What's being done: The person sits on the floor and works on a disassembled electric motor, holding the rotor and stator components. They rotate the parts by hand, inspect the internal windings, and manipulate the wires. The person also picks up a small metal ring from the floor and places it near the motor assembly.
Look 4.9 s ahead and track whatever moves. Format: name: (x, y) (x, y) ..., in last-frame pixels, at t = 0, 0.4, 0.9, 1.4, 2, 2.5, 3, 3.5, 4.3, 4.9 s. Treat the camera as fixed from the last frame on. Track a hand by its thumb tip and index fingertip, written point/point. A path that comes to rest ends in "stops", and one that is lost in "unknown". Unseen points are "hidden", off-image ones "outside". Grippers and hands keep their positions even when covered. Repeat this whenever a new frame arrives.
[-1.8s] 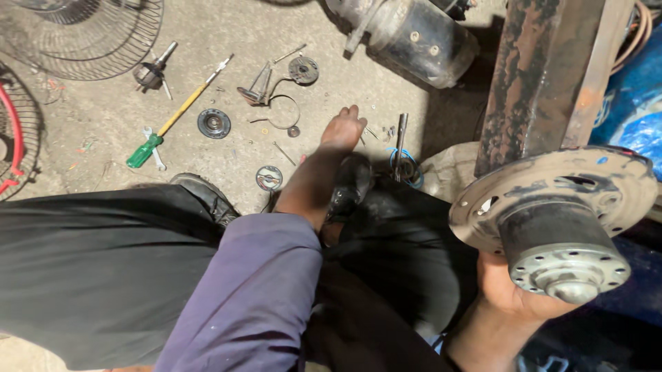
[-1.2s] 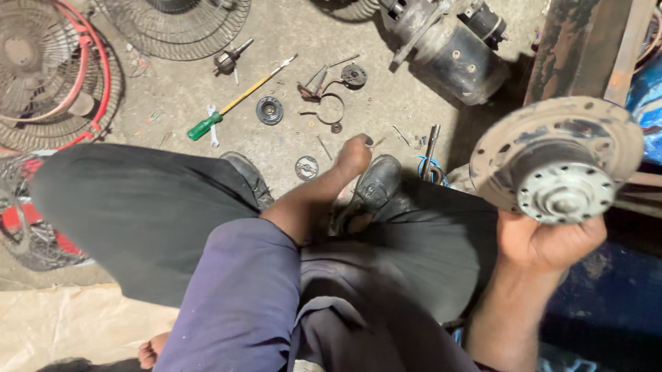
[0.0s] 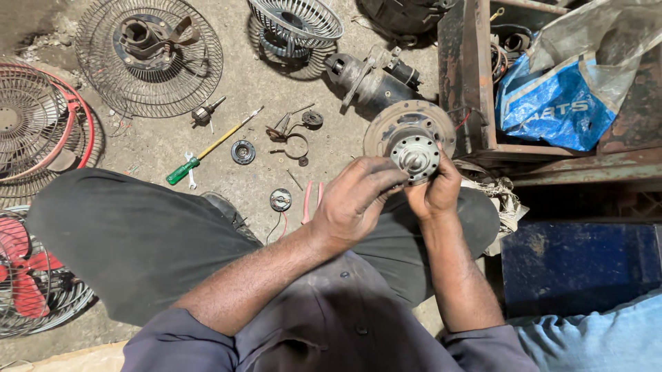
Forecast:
electric motor with round mounting flange and wires: (411, 145) (411, 147) (413, 149) (411, 147) (411, 133) (388, 141) (346, 174) (348, 215) (330, 211) (329, 212)
long thin metal bolt: hidden hidden (376, 148) (390, 160) (384, 150) hidden hidden hidden hidden hidden
left hand: (388, 190)/(401, 173) (395, 200)/(406, 182) (365, 147)/(371, 142) (393, 167)/(391, 151) (382, 156)/(378, 142) (335, 143)/(346, 140) (312, 173)/(314, 160) (311, 195)/(320, 193) stops
right hand: (439, 144)/(420, 135) (442, 145)/(423, 138) (442, 145)/(423, 139) (441, 144)/(423, 140) (435, 144)/(448, 118) (367, 173)/(391, 175) (405, 227)/(397, 235) (365, 213)/(353, 184) (347, 202)/(337, 185) (343, 200)/(336, 188)

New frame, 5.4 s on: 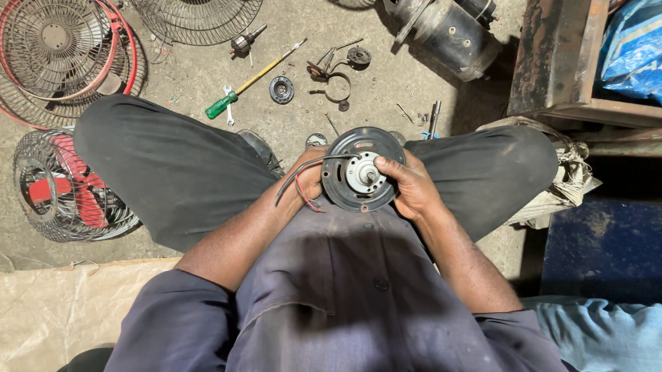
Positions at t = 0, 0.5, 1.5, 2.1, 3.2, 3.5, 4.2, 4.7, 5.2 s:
electric motor with round mounting flange and wires: (362, 170) (364, 173) (361, 176) (358, 178) (358, 182) (357, 182) (354, 174) (353, 177) (354, 184)
left hand: (346, 152)/(356, 153) (345, 154)/(353, 155) (347, 156)/(353, 160) (342, 148)/(359, 151) (322, 133)/(324, 131) (340, 135)/(364, 145) (352, 146)/(372, 153) (345, 136)/(379, 153) (341, 136)/(376, 143)
right hand: (379, 159)/(372, 146) (380, 164)/(373, 147) (377, 167)/(369, 146) (371, 172)/(366, 150) (373, 177)/(367, 153) (373, 178)/(367, 153) (346, 204)/(366, 150) (347, 202)/(357, 158) (354, 214)/(349, 166)

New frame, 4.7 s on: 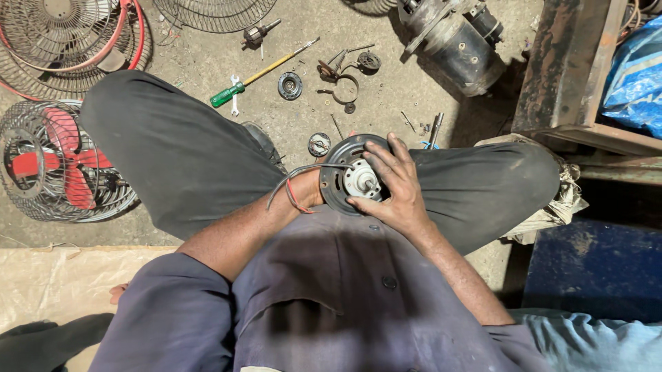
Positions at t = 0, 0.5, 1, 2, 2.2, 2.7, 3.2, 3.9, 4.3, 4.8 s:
electric motor with round mounting flange and wires: (358, 176) (358, 182) (359, 180) (370, 141) (370, 148) (373, 162) (371, 164) (369, 166) (381, 155) (404, 127)
left hand: (352, 135)/(385, 154) (347, 134)/(381, 144) (346, 133)/(384, 147) (362, 117)/(385, 126) (371, 115)/(397, 125) (371, 126)/(396, 137) (362, 134)/(385, 142) (359, 135)/(380, 142) (368, 120)/(392, 128) (394, 106)/(385, 99)
right hand: (351, 200)/(366, 156) (358, 212)/(358, 164) (353, 207)/(364, 160) (354, 197)/(392, 147) (362, 206)/(427, 151) (363, 190)/(395, 141) (357, 192)/(380, 148) (359, 195)/(374, 150) (374, 201)/(426, 140) (375, 166)/(437, 119)

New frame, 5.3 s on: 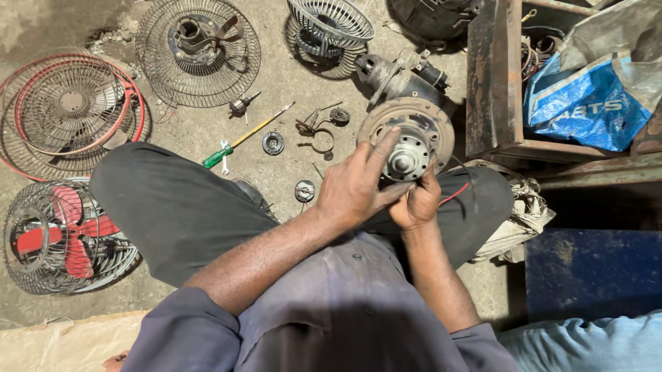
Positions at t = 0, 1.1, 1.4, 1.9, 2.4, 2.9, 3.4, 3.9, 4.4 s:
electric motor with round mounting flange and wires: (405, 147) (416, 165) (411, 167) (386, 178) (383, 181) (385, 177) (383, 179) (362, 182) (355, 196)
left hand: (407, 192)/(396, 127) (422, 212)/(429, 155) (418, 217)/(422, 157) (398, 218)/(396, 160) (394, 218)/(381, 166) (391, 221)/(397, 165) (399, 217)/(387, 161) (361, 215)/(345, 162) (350, 212)/(349, 172)
right hand: (436, 155)/(406, 140) (465, 168)/(431, 146) (445, 172)/(417, 155) (399, 194)/(381, 177) (398, 196)/(375, 180) (395, 198)/(379, 178) (397, 191)/(376, 176) (363, 202)/(398, 152) (407, 193)/(415, 153)

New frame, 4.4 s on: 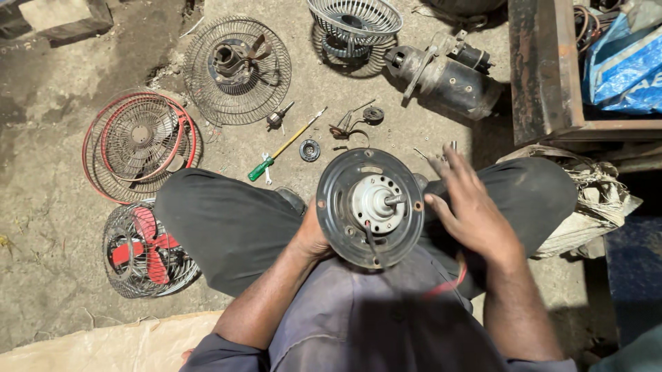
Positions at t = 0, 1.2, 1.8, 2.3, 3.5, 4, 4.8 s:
electric motor with round mounting flange and wires: (370, 209) (381, 204) (397, 197) (447, 200) (432, 195) (412, 195) (376, 177)
left hand: (364, 226)/(363, 185) (379, 236)/(366, 182) (389, 226)/(373, 174) (312, 178)/(316, 176) (387, 230)/(388, 217) (351, 172)/(345, 162) (340, 167)/(342, 166)
right hand: (428, 200)/(432, 158) (404, 233)/(386, 169) (429, 170)/(391, 167) (438, 182)/(418, 165) (435, 178)/(399, 161) (427, 167)/(405, 164) (397, 161)/(393, 152)

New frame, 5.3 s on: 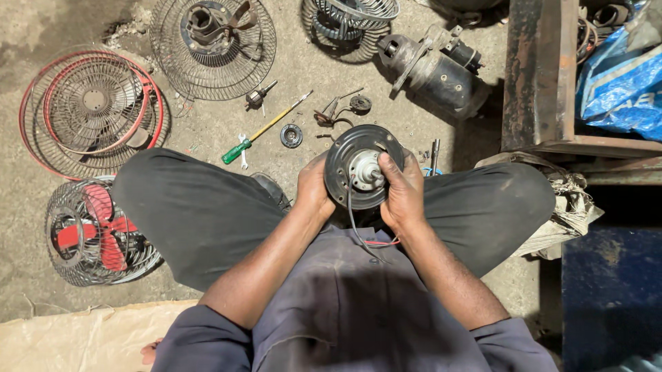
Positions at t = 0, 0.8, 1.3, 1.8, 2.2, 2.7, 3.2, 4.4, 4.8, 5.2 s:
electric motor with round mounting flange and wires: (364, 168) (384, 176) (377, 206) (374, 205) (376, 203) (379, 211) (383, 226) (374, 219) (372, 209) (370, 208)
left hand: (334, 153)/(341, 150) (364, 156)/(382, 157) (366, 181)/(377, 177) (358, 182)/(372, 181) (363, 174)/(380, 172) (362, 188)/(364, 182) (370, 231)/(365, 192) (353, 198)/(357, 184) (347, 178)/(350, 185) (336, 169)/(340, 182)
right hand: (384, 157)/(386, 145) (382, 221)/(403, 160) (371, 235)/(388, 181) (366, 230)/(385, 181) (367, 231)/(387, 176) (408, 237)/(403, 186) (407, 269)/(390, 189) (402, 238)/(377, 184) (392, 205)/(365, 182) (389, 200)/(359, 184)

